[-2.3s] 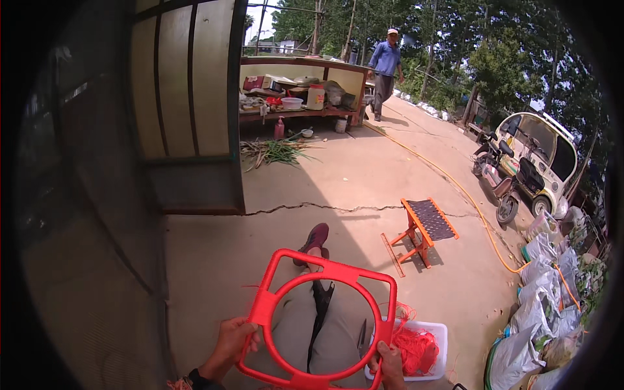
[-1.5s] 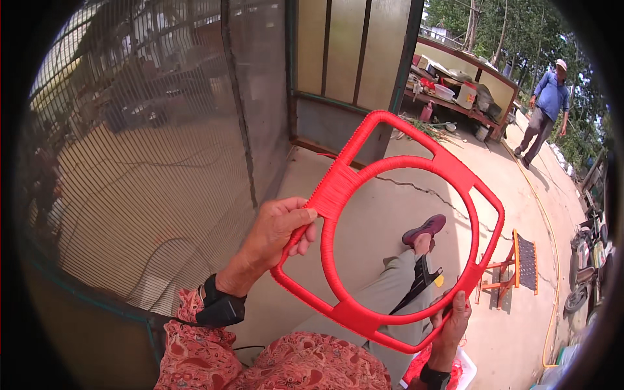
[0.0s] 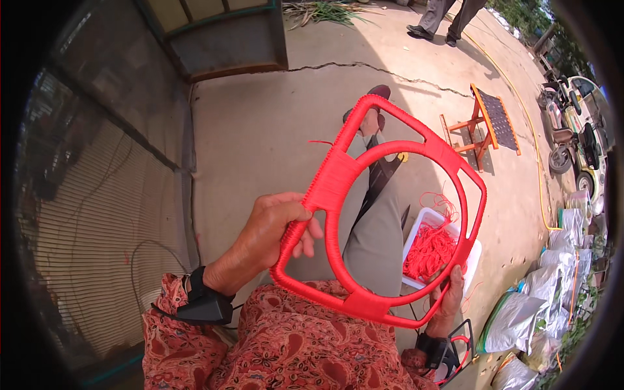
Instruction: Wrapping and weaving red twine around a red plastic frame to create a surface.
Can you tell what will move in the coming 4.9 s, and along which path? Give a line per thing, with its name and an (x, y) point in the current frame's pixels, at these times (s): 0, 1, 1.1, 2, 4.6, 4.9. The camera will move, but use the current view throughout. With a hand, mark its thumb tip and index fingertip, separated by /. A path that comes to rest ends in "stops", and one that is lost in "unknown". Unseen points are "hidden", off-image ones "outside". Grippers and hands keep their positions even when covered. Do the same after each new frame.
red twine-wrapped frame: (390, 216) (399, 211) (393, 212) (384, 222) (384, 225) (383, 232)
left hand: (306, 209)/(318, 211) (296, 215)/(304, 221) (290, 218)/(300, 222) (302, 172)/(308, 180) (312, 203)/(319, 202) (301, 215)/(316, 212)
right hand: (460, 265)/(444, 266) (451, 264)/(434, 266) (450, 263)/(432, 268) (439, 264)/(421, 273) (466, 254)/(459, 247) (468, 255)/(461, 248)

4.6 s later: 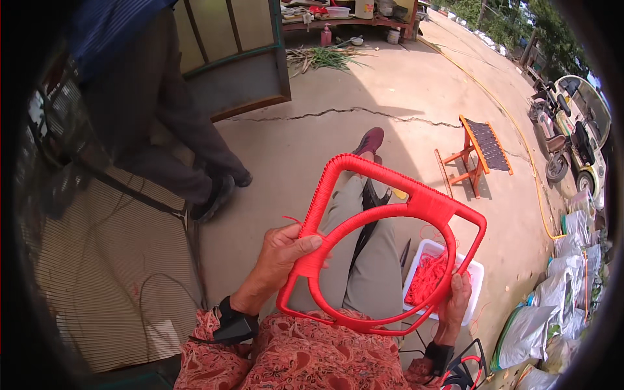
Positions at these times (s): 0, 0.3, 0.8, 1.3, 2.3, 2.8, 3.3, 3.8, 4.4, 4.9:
red twine-wrapped frame: (380, 255) (380, 261) (366, 251) (362, 248) (365, 247) (364, 250) (364, 247) (363, 247) (343, 238) (340, 243)
left hand: (317, 239)/(323, 239) (309, 248)/(321, 247) (280, 223)/(314, 231) (293, 224)/(308, 226) (296, 231)/(310, 236) (301, 237)/(312, 233) (302, 252)/(310, 244) (302, 263)/(308, 254) (262, 256)/(273, 246) (257, 267)/(269, 253)
right hand: (460, 275)/(454, 269) (462, 275)/(456, 270) (445, 257)/(438, 257) (444, 256)/(438, 256) (447, 258)/(443, 256) (436, 251)/(429, 253) (442, 250)/(436, 251) (443, 246)/(432, 248) (434, 245)/(424, 252) (434, 251)/(421, 256)

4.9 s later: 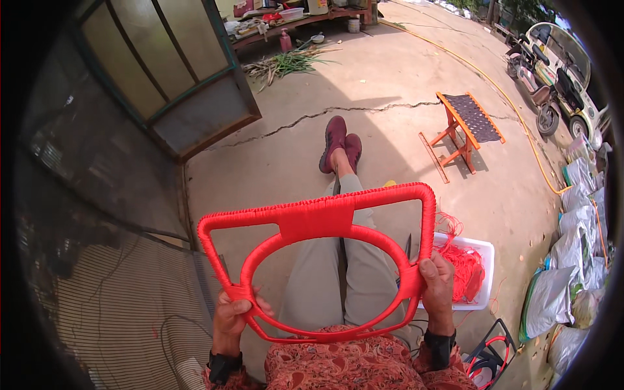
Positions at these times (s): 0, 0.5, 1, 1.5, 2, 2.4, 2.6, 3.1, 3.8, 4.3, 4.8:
red twine-wrapped frame: (322, 268) (321, 276) (303, 281) (302, 290) (328, 291) (326, 289) (326, 291) (327, 292) (331, 295) stops
left hand: (246, 304)/(256, 288) (255, 309)/(265, 293) (223, 274)/(215, 248) (288, 221)/(292, 202) (325, 219)/(329, 219) (320, 216)/(325, 220) (322, 223)/(327, 224) (321, 225)/(322, 226) (325, 229)/(330, 230) stops
right hand: (425, 258)/(414, 264) (406, 199)/(409, 184) (357, 195)/(358, 198) (343, 203)/(336, 193) (369, 216)/(362, 201) (365, 218)/(358, 205) (364, 220)/(358, 207) (363, 224)/(359, 211) (367, 227)/(361, 213) stops

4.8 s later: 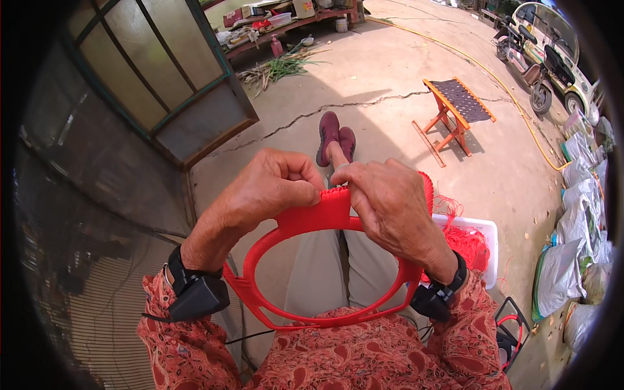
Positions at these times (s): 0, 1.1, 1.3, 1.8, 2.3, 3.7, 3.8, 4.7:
red twine-wrapped frame: (325, 260) (325, 260) (326, 261) (326, 262) (325, 260) (322, 260) (322, 260) (303, 272)
left hand: (313, 198)/(317, 197) (322, 193)/(321, 193) (315, 195)/(320, 193) (314, 196)/(321, 194) (316, 196)/(321, 193) (315, 197)/(326, 193) (315, 198)/(329, 193) (331, 187)/(330, 188)
right hand: (354, 196)/(346, 180) (353, 195)/(344, 177) (352, 196)/(343, 177) (357, 188)/(343, 172) (358, 187)/(342, 173) (361, 178)/(350, 169) (364, 182)/(354, 171) (369, 170)/(360, 171)

